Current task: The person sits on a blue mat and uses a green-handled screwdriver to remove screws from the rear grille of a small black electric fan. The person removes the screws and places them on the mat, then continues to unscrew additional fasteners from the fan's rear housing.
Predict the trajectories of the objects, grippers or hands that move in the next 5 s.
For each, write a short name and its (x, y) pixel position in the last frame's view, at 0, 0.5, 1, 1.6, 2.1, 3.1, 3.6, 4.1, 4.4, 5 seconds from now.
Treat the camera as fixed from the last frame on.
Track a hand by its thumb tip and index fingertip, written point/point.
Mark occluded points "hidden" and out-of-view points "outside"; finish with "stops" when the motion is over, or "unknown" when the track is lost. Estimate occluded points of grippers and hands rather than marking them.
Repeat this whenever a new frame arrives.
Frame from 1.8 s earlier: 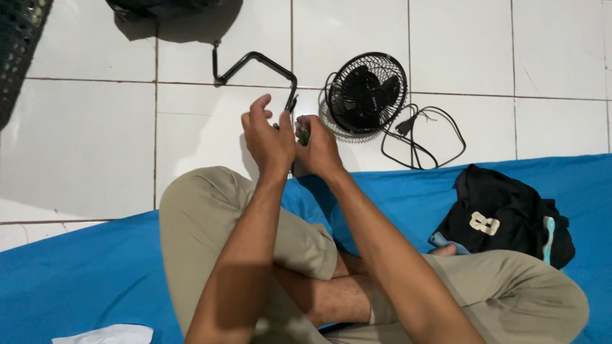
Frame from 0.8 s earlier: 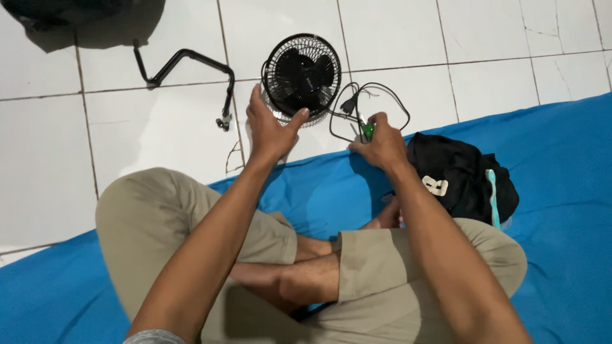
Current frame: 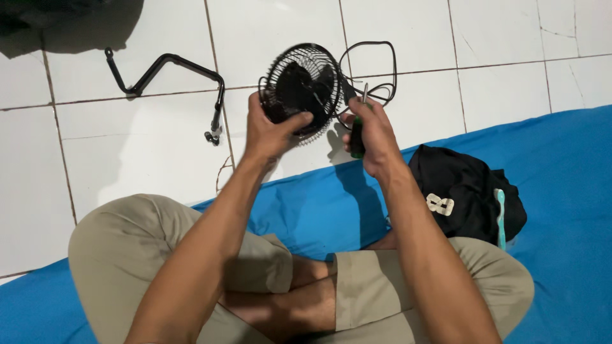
small black electric fan: (301, 90) (339, 103) (348, 94) (354, 90) (334, 96) stops
green-handled screwdriver: (359, 124) (386, 120) (399, 110) (405, 109) (389, 113) stops
left hand: (311, 116)/(280, 94) (310, 137)/(329, 106) (345, 148)/(341, 125) (327, 105)/(308, 65) (331, 109)/(303, 61) (321, 94)/(304, 65) (328, 107)/(300, 64) (317, 101)/(300, 67) (323, 99)/(301, 65) (323, 97)/(300, 64)
right hand: (354, 102)/(354, 103) (391, 87)/(373, 105) (383, 105)/(374, 101) (371, 117)/(384, 83) (350, 126)/(368, 84) (354, 123)/(368, 88) (349, 123)/(365, 87) stops

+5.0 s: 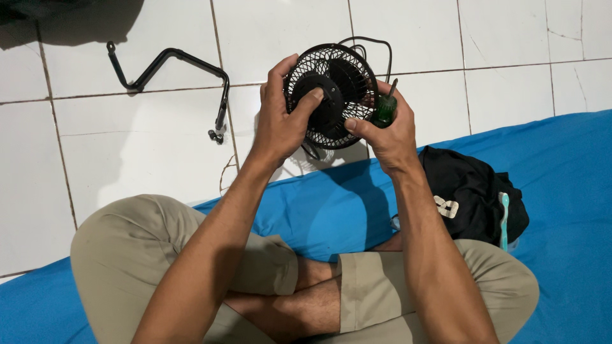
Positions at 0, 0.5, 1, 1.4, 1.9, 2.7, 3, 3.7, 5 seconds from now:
left hand: (319, 93)/(295, 56) (319, 95)/(292, 57) (323, 96)/(293, 54) (321, 95)/(294, 55) (320, 97)/(294, 57) (321, 107)/(292, 57) (318, 104)/(292, 54) (314, 96)/(292, 58) (318, 96)/(289, 56)

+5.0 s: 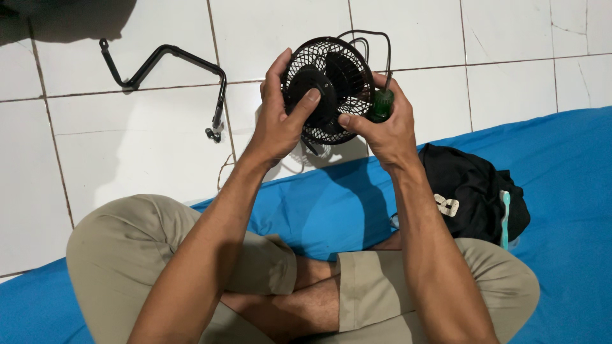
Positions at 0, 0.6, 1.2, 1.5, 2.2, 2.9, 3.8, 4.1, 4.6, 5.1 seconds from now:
small black electric fan: (328, 90) (358, 82) (375, 77) (360, 79) (294, 87) (306, 88) (297, 90) (304, 94) stops
green-handled screwdriver: (382, 103) (409, 97) (425, 95) (408, 97) (355, 110) (368, 113) (349, 92) (337, 92) stops
left hand: (316, 93)/(287, 52) (338, 128)/(295, 60) (307, 97)/(299, 78) (334, 111)/(292, 46) (300, 112)/(280, 60) (300, 113)/(290, 65) (308, 115)/(270, 56) (306, 125)/(298, 53) (310, 125)/(301, 58) (310, 131)/(305, 61)
right hand: (338, 119)/(360, 78) (377, 100)/(390, 76) (383, 93)/(407, 72) (358, 98)/(393, 71) (325, 125)/(337, 74) (343, 101)/(345, 95) (344, 107)/(357, 84) (341, 102)/(342, 90) (344, 99)/(344, 89) (348, 97)/(339, 91)

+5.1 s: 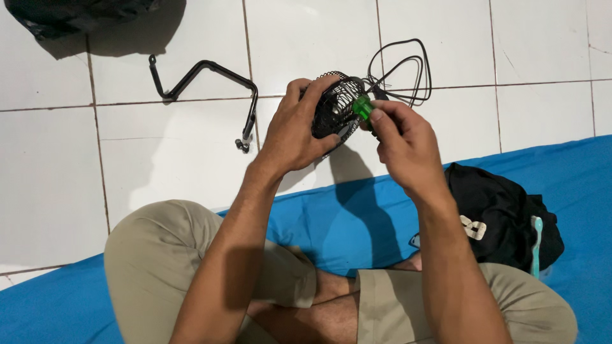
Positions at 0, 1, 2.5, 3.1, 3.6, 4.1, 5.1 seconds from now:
small black electric fan: (335, 109) (339, 110) (338, 111) (340, 95) (346, 91) (339, 104) (343, 106)
green-handled screwdriver: (363, 108) (372, 114) (372, 126) (382, 122) (383, 127) (373, 126) (365, 132)
left hand: (335, 143)/(334, 76) (336, 147)/(342, 83) (336, 143)/(342, 84) (338, 129)/(345, 90) (340, 133)/(349, 96) (339, 138)/(317, 69) (342, 137)/(350, 76)
right hand: (375, 111)/(366, 105) (369, 123)/(379, 100) (399, 115)/(370, 129) (393, 120)/(382, 113) (400, 122)/(382, 117) (389, 118)/(368, 133) (375, 123)/(367, 131)

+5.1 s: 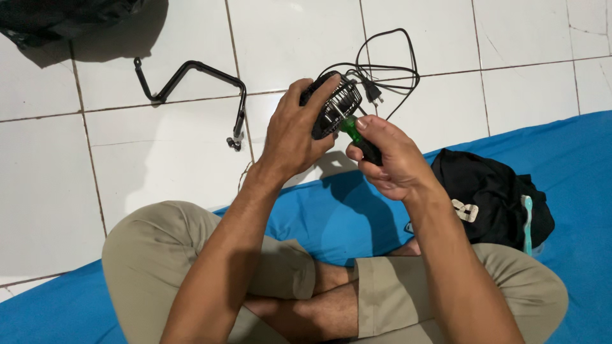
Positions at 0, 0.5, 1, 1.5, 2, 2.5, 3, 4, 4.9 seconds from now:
left hand: (331, 137)/(335, 75) (330, 137)/(332, 77) (332, 135)/(339, 82) (332, 135)/(337, 78) (334, 137)/(324, 67) (335, 138)/(338, 76) (334, 136)/(322, 64) (333, 137)/(331, 71) (334, 134)/(333, 75)
right hand: (363, 121)/(355, 129) (346, 130)/(357, 115) (364, 120)/(361, 126) (343, 127)/(352, 106) (385, 119)/(363, 129) (358, 121)/(354, 116) (379, 114)/(363, 122) (364, 116)/(363, 112) (350, 130)/(360, 109)

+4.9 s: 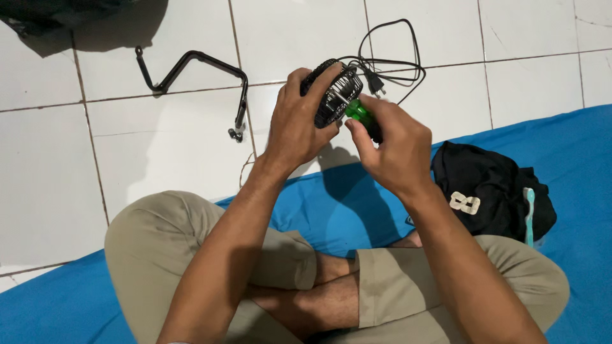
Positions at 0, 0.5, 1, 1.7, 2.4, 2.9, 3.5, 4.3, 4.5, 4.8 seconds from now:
small black electric fan: (331, 94) (332, 96) (331, 94) (334, 95) (333, 96) (338, 97) (342, 98) stops
green-handled screwdriver: (359, 112) (364, 121) (360, 112) (366, 110) (367, 112) (373, 117) (380, 110) (374, 106) (367, 108) (363, 111)
left hand: (336, 127)/(336, 65) (336, 129)/(341, 69) (338, 128)/(336, 65) (335, 129)/(337, 62) (341, 128)/(310, 55) (348, 128)/(313, 61) (345, 126)/(316, 63) (344, 128)/(322, 65) stops
right hand: (354, 122)/(364, 100) (375, 102)/(361, 118) (359, 117)/(370, 99) (364, 119)/(366, 107) (361, 128)/(376, 97) (366, 134)/(373, 97) (355, 108)/(364, 103) (353, 102)/(358, 100) (355, 104)/(359, 98) (353, 108)/(361, 102)

